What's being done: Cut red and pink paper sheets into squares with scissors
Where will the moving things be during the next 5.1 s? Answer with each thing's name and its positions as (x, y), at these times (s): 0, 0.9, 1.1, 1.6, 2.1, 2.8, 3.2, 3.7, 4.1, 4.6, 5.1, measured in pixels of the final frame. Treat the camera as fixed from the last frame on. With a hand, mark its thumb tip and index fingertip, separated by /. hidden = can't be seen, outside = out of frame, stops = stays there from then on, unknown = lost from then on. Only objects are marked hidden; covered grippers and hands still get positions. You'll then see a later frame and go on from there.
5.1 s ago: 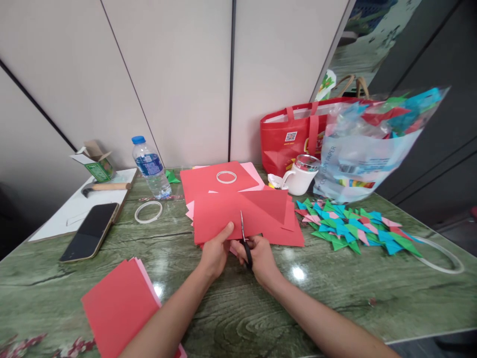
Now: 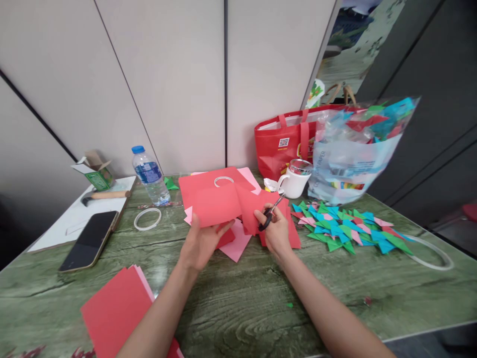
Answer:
black-handled scissors: (269, 214) (264, 217) (267, 215) (274, 212) (258, 222) (249, 228) (228, 256) (231, 251) stops
creased red paper sheet: (233, 204) (222, 209) (220, 211) (223, 208) (214, 202) (199, 201) (200, 202) (210, 209) stops
left hand: (198, 211)/(213, 201) (221, 221)/(220, 218) (218, 220)/(213, 214) (217, 218)/(216, 209) (208, 214)/(208, 210) (204, 212)/(198, 204) (206, 213)/(203, 207) (216, 222)/(218, 221) stops
right hand: (256, 212)/(264, 208) (251, 217)/(256, 209) (253, 215)/(260, 208) (261, 209)/(266, 202) (244, 221)/(249, 217) (236, 229)/(239, 220) (217, 274)/(216, 259) (220, 264)/(219, 252) stops

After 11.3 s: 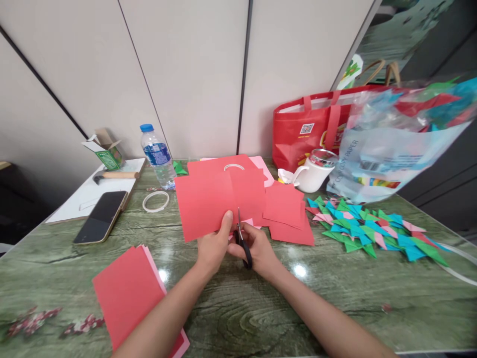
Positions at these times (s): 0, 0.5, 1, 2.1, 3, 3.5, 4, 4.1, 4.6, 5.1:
creased red paper sheet: (224, 200) (224, 200) (224, 200) (224, 200) (232, 204) (232, 204) (231, 204) (231, 204) (232, 204) (236, 206)
left hand: (228, 214)/(226, 209) (227, 214)/(226, 211) (227, 214)/(227, 213) (229, 215)/(227, 213) (229, 217)/(223, 209) (228, 218)/(221, 209) (229, 217)/(227, 213) (228, 216)/(227, 213) (229, 217)/(228, 213) (232, 219)/(234, 223)
right hand: (226, 252)/(228, 235) (225, 251)/(230, 238) (224, 249)/(231, 239) (226, 246)/(233, 241) (227, 243)/(237, 235) (227, 243)/(237, 235) (227, 242)/(238, 237) (228, 241)/(238, 237) (227, 240)/(238, 237) (230, 240)/(241, 248)

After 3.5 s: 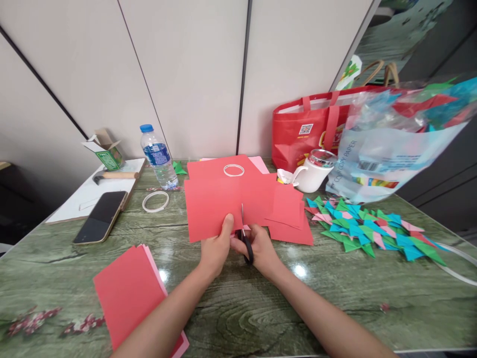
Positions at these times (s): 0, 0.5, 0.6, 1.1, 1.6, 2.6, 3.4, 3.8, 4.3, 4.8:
black-handled scissors: (244, 237) (245, 237) (245, 237) (245, 237) (247, 236) (247, 235) (274, 219) (267, 216) (273, 221) (258, 226)
creased red paper sheet: (231, 204) (231, 204) (231, 204) (231, 204) (235, 206) (234, 206) (212, 199) (242, 254) (245, 201) (226, 191)
left hand: (227, 218)/(220, 209) (228, 217)/(227, 213) (228, 216)/(226, 213) (228, 216)/(227, 213) (231, 219)/(234, 222) (232, 220)/(235, 225) (209, 202)/(204, 203) (225, 226)/(229, 215) (245, 229)/(240, 211) (220, 203)/(213, 191)
right hand: (227, 243)/(237, 235) (227, 241)/(238, 237) (227, 241)/(237, 237) (227, 240)/(238, 237) (230, 240)/(241, 247) (229, 240)/(241, 250) (260, 216)/(259, 209) (260, 206)/(244, 213) (264, 207)/(265, 203) (243, 223)/(246, 219)

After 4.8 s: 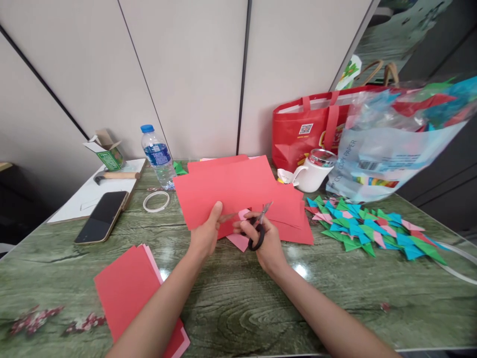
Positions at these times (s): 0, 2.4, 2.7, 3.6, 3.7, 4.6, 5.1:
black-handled scissors: (258, 226) (243, 240) stops
left hand: (221, 203)/(213, 191) (223, 205)/(219, 205) (222, 207)/(217, 204) (221, 207)/(215, 201) stops
right hand: (243, 222)/(246, 218) (229, 251)/(225, 230) (229, 249)/(226, 231) (227, 249)/(228, 239) (226, 249)/(228, 239) (226, 246)/(229, 240) (225, 245)/(229, 241)

